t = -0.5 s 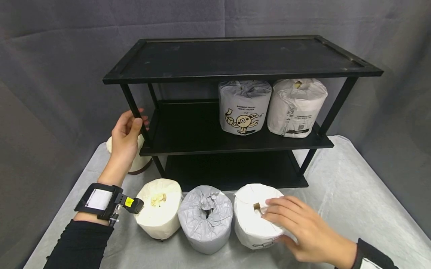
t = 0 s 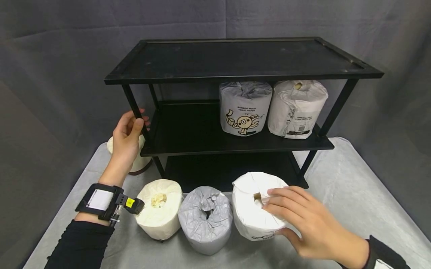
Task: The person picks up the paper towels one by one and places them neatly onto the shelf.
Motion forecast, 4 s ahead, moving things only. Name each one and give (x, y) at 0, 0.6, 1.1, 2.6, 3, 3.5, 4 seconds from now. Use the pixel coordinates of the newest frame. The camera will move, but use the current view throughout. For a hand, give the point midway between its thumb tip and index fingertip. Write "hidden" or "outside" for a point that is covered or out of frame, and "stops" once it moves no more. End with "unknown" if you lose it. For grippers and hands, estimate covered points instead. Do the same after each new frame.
white-wrapped toilet paper roll: (260, 206) (260, 192) (247, 181) (210, 134) (204, 131) (197, 130) (196, 128)
right hand: (268, 211) (269, 198) (256, 188) (222, 140) (217, 135) (209, 133) (206, 127)

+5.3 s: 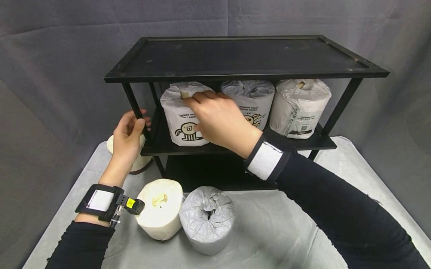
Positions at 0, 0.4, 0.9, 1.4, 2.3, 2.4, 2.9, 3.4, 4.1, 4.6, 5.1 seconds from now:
right hand: (192, 115) (190, 111) (189, 108) (190, 108) (185, 108) (184, 108) (197, 119) (214, 124) (252, 118) (288, 113) (313, 115)

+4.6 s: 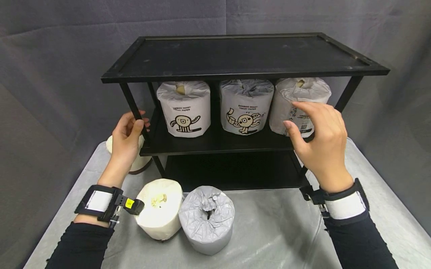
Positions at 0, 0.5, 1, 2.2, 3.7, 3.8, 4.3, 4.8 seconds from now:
left hand: (149, 118) (149, 118) (149, 118) (149, 118) (147, 123) (147, 123) (154, 146) (188, 197)
right hand: (287, 112) (313, 114) (329, 117) (334, 102) (329, 104) stops

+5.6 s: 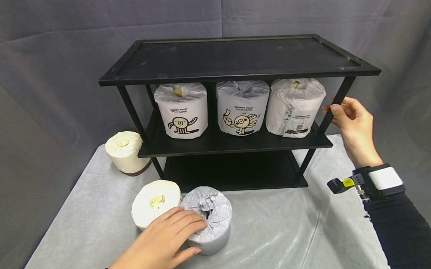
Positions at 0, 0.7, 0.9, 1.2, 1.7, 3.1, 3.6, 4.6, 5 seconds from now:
grey-wrapped toilet paper roll: (205, 220) (206, 220) (207, 220) (210, 219) (224, 218) (248, 200) (254, 195) (259, 182) (263, 179)
left hand: (207, 230) (210, 230) (210, 230) (213, 228) (227, 225) (249, 206) (254, 200) (259, 183) (263, 180)

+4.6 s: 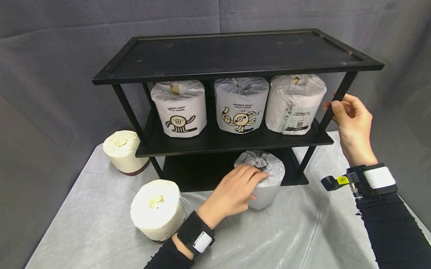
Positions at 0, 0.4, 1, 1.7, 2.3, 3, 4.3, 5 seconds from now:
grey-wrapped toilet paper roll: (259, 180) (263, 177) (269, 172) (275, 166) (276, 162) stops
left hand: (259, 182) (263, 178) (270, 173) (276, 167) (280, 161) (278, 160) (267, 157) (274, 157)

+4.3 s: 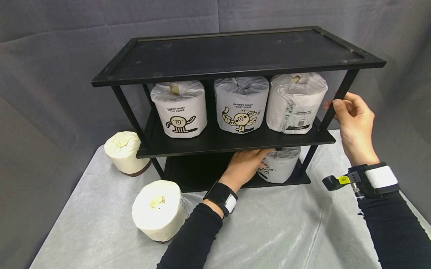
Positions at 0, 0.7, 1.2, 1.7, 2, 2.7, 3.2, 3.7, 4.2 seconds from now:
left hand: (268, 156) (276, 156) (280, 155) (282, 154) (281, 157) (279, 166) (279, 183) (266, 198) (251, 212)

